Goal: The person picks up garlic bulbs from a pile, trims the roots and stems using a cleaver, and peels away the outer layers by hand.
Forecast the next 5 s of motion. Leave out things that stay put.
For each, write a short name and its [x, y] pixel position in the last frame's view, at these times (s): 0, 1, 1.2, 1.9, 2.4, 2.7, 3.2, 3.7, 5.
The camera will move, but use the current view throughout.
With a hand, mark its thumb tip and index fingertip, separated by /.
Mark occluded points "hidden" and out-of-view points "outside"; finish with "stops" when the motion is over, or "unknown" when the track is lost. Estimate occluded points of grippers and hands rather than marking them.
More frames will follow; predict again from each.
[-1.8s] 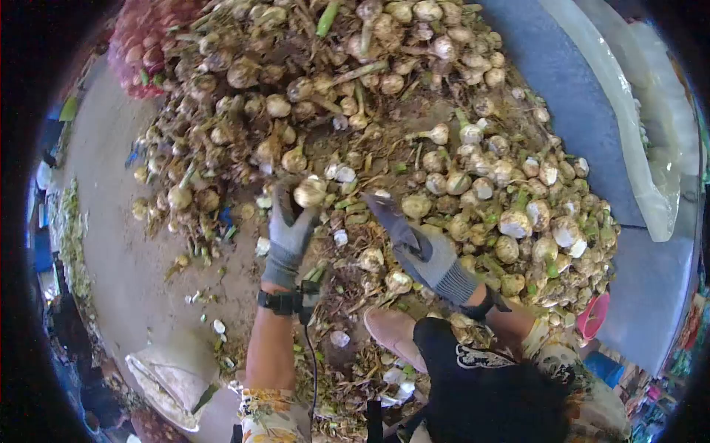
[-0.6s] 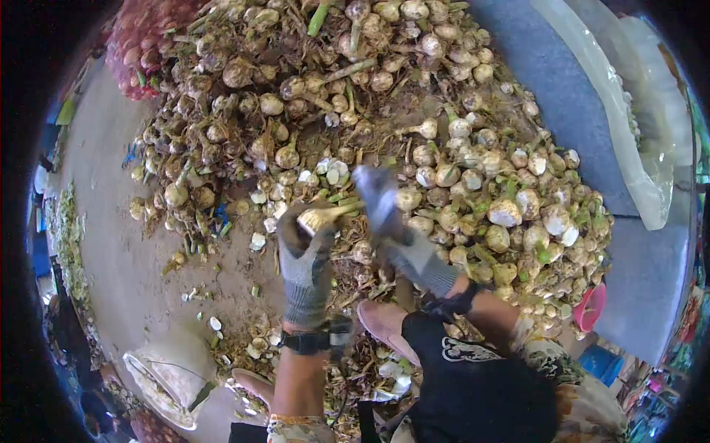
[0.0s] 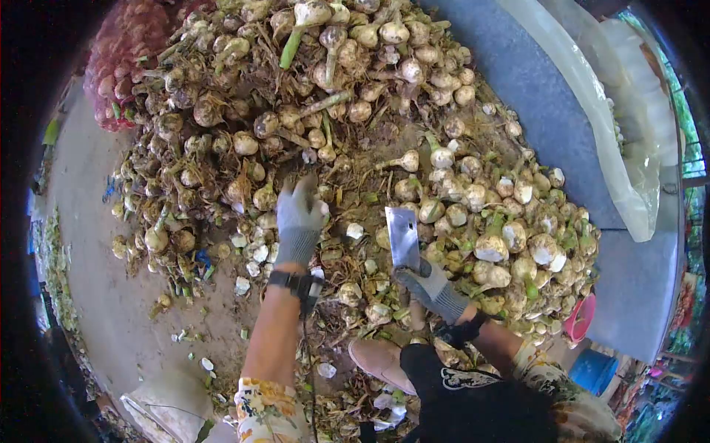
steel cleaver: [403, 238] [323, 139] [314, 143] [285, 276] [278, 327] [269, 361] [314, 271] [351, 262] [319, 274]
large garlic bulb: hidden hidden hidden [229, 296] [249, 333] [262, 338] [250, 333] hidden hidden
small garlic bulb with green stem: [264, 198] [264, 198] [264, 198] [264, 198] [264, 198] [264, 198] [264, 198] [264, 198] [280, 289]
left hand: [317, 202]/[312, 182] [325, 239]/[316, 208] [249, 311]/[232, 289] [178, 380]/[165, 366] [258, 340]/[239, 313] [279, 357]/[254, 325] [262, 338]/[243, 315] [256, 266]/[222, 261] [303, 311]/[277, 286]
right hand: [397, 275]/[397, 269] [333, 161]/[341, 152] [323, 163]/[334, 155] [293, 325]/[289, 309] [307, 332]/[289, 314] [306, 345]/[286, 329] [324, 308]/[327, 295] [356, 300]/[361, 299] [340, 315]/[337, 301]

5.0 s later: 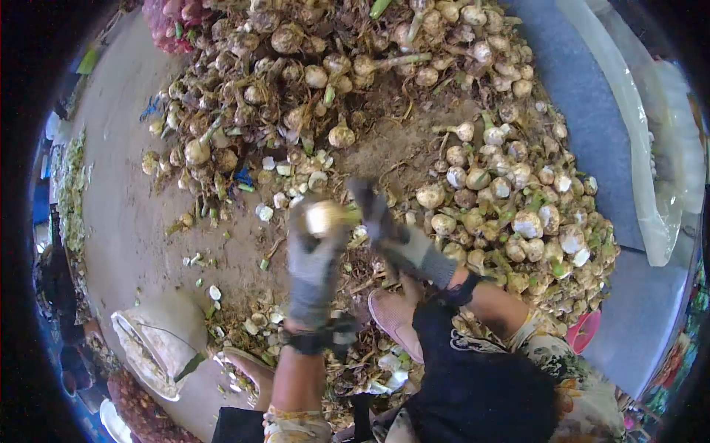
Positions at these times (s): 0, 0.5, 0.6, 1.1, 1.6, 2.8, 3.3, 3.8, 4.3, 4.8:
steel cleaver: [369, 207] [420, 216] [419, 215] [321, 247] [409, 205] [315, 217] [297, 269] [390, 183] [400, 225] [392, 226]
garlic bulb: [341, 136] [334, 164] [332, 171] [322, 221] [340, 252] hidden hidden hidden hidden hidden
garlic bulb with brown skin: hidden hidden hidden hidden hidden [287, 218] [293, 246] [312, 240] [548, 245] hidden
left hand: [356, 229]/[332, 202] [340, 147]/[346, 121] [348, 152]/[344, 128] [347, 250]/[321, 203] [364, 269]/[344, 231] [296, 239]/[273, 203] [296, 261]/[303, 247] [329, 258]/[313, 227] [390, 175]/[357, 110] [296, 141]/[274, 121]
right hand: [381, 250]/[379, 238] [422, 246]/[422, 246] [418, 246]/[418, 246] [366, 245]/[357, 220] [400, 214]/[405, 195] [353, 226]/[348, 202] [345, 267]/[329, 243] [400, 210]/[405, 192] [394, 250]/[395, 241] [397, 255]/[399, 254]

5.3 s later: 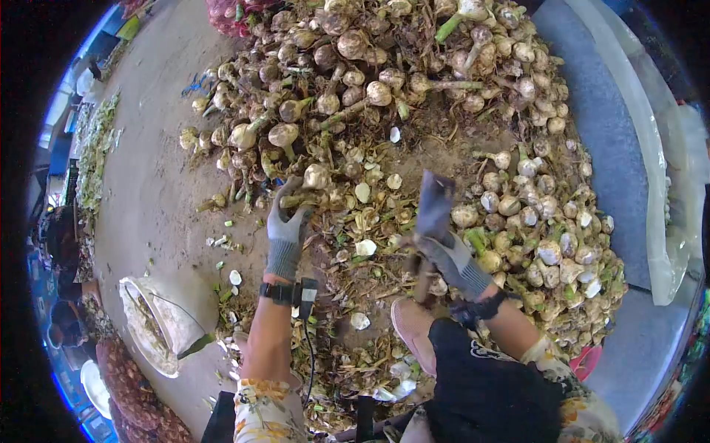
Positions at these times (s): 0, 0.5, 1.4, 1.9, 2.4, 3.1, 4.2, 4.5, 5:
steel cleaver: [435, 206] [363, 172] [397, 237] [397, 246] [396, 256] [391, 263] [359, 241] [334, 279] [409, 234]
garlic bulb: [317, 177] [326, 204] [353, 278] [424, 252] hidden hidden hidden hidden hidden
dirty garlic bulb: hidden hidden hidden hidden [342, 251] [344, 288] hidden hidden hidden
dirty garlic bulb: hidden hidden hidden hidden hidden hidden [334, 233] [337, 258] [342, 254]
left hand: [307, 203]/[296, 181] [322, 244]/[299, 201] [363, 289]/[337, 251] [434, 285]/[414, 240] [356, 264]/[332, 234] [369, 299]/[341, 268] [344, 249]/[330, 216] [354, 273]/[335, 243] [356, 271]/[331, 239]
right hand: [418, 238]/[414, 233] [351, 216]/[345, 206] [397, 249]/[394, 229] [398, 269]/[395, 262] [401, 266]/[399, 250] [401, 261]/[398, 248] [389, 256]/[388, 233] [381, 285]/[370, 258] [417, 260]/[418, 246]

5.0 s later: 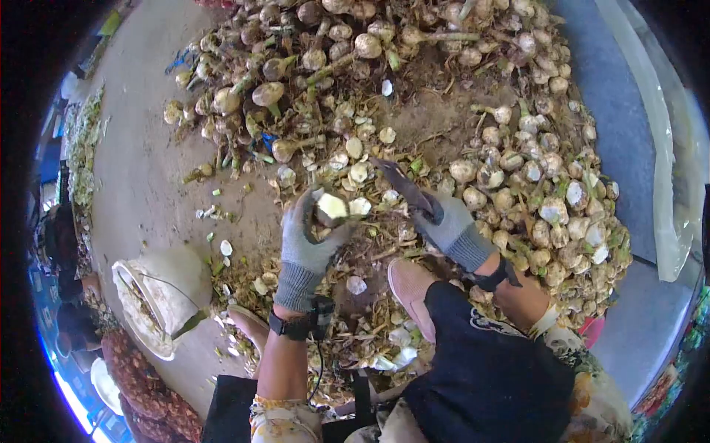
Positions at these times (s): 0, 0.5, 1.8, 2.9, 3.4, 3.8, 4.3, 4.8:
steel cleaver: [404, 186] [439, 185] [378, 179] [319, 223] [341, 230] [408, 206] [398, 189] [324, 222]
garlic bulb: [284, 151] [284, 151] [284, 151] [314, 201] [330, 206] [352, 234] [562, 208] hidden
small garlic bulb: hidden hidden hidden hidden hidden [296, 207] [296, 207] [308, 217]
left hand: [346, 228]/[317, 194] [414, 144]/[399, 103] [363, 191]/[346, 163] [340, 221]/[314, 186] [360, 229]/[326, 192] [367, 233]/[345, 208] [467, 212]/[422, 144] [327, 224]/[302, 199]
right hand: [413, 214]/[414, 200] [433, 220]/[431, 219] [388, 211]/[383, 206] [370, 220]/[361, 194] [386, 234]/[376, 203] [402, 209]/[408, 197] [415, 228]/[409, 225] [364, 230]/[358, 205]

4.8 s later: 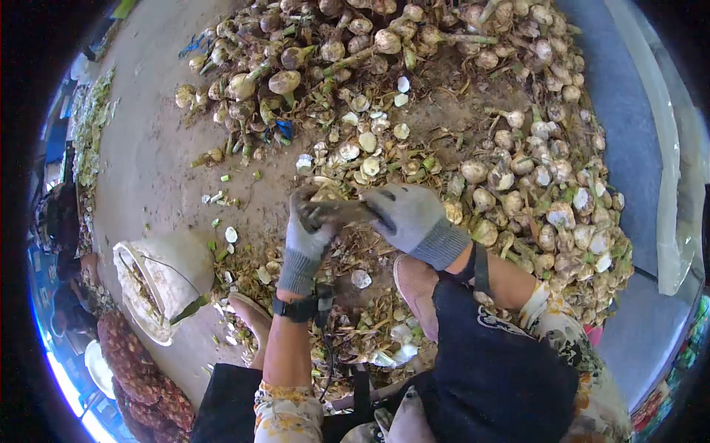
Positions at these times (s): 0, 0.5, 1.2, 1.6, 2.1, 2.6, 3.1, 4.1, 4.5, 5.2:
steel cleaver: [336, 212] [355, 230] [397, 199] [418, 185] [374, 148] [359, 195] [437, 132] [362, 164] [340, 197] [417, 132]
small garlic bulb: [319, 206] [338, 226] [374, 175] hidden hidden hidden hidden hidden hidden hidden
wide garlic bulb: [284, 82] [284, 82] [284, 82] [305, 108] [342, 157] [360, 172] [347, 167] hidden hidden hidden
garlic bulb: hidden hidden hidden hidden [284, 96] [284, 96] [284, 96] [321, 153] [340, 174] [320, 174]
left hand: [339, 215]/[315, 188] [350, 233]/[338, 214] [407, 198]/[384, 155] [302, 78]/[267, 76] [361, 169]/[335, 136] [386, 204]/[350, 161] [372, 181]/[342, 155] [328, 173]/[313, 146] [351, 201]/[330, 173] [338, 186]/[314, 158]
right hand: [377, 223]/[371, 197] [390, 237]/[378, 209] [392, 240]/[389, 223] [421, 220]/[424, 222] [400, 172]/[401, 147] [407, 196]/[389, 171] [433, 179]/[435, 166] [390, 184]/[393, 159] [384, 206]/[375, 174] [421, 174]/[427, 161]

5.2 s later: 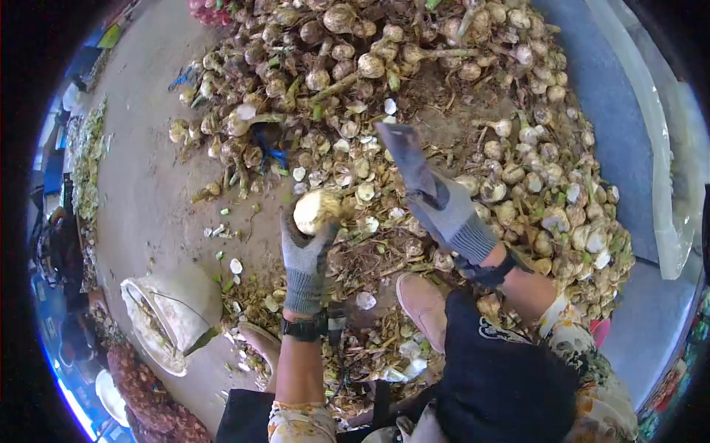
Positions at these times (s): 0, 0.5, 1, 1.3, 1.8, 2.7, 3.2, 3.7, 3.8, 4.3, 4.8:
steel cleaver: [406, 158] [422, 197] [411, 199] [413, 184] [380, 165] [414, 163] [471, 193] [405, 121] [392, 108] [324, 282] [300, 146]
large garlic bulb with long stem: [237, 122] [262, 129] [287, 137] [297, 140] [329, 205] [333, 217] [575, 216] hidden hidden hidden hidden
large garlic bulb: hidden hidden [435, 166] [435, 166] [435, 166] [435, 166] [435, 166] [522, 164] [500, 150] hidden hidden
garlic peels and stem scraps: hidden [339, 172] [339, 172] [339, 172] [339, 172] [339, 172] [339, 172] [360, 183] [355, 185] [332, 324] [326, 311]
left hand: [335, 219]/[309, 193] [273, 109]/[251, 110] [293, 155]/[266, 144] [310, 149]/[288, 133] [349, 219]/[320, 188] [362, 228]/[325, 198] [384, 132]/[365, 108] [336, 169]/[335, 137] [335, 182]/[336, 152] [300, 286]/[294, 268] [278, 291]/[270, 281]
right hand: [413, 200]/[418, 185] [417, 232]/[421, 233] [413, 233]/[416, 228] [410, 219]/[410, 221] [369, 210]/[366, 198] [420, 200]/[421, 193] [460, 227]/[459, 230] [401, 157]/[399, 164] [385, 139]/[385, 147] [342, 288]/[332, 276] [310, 170]/[314, 165]

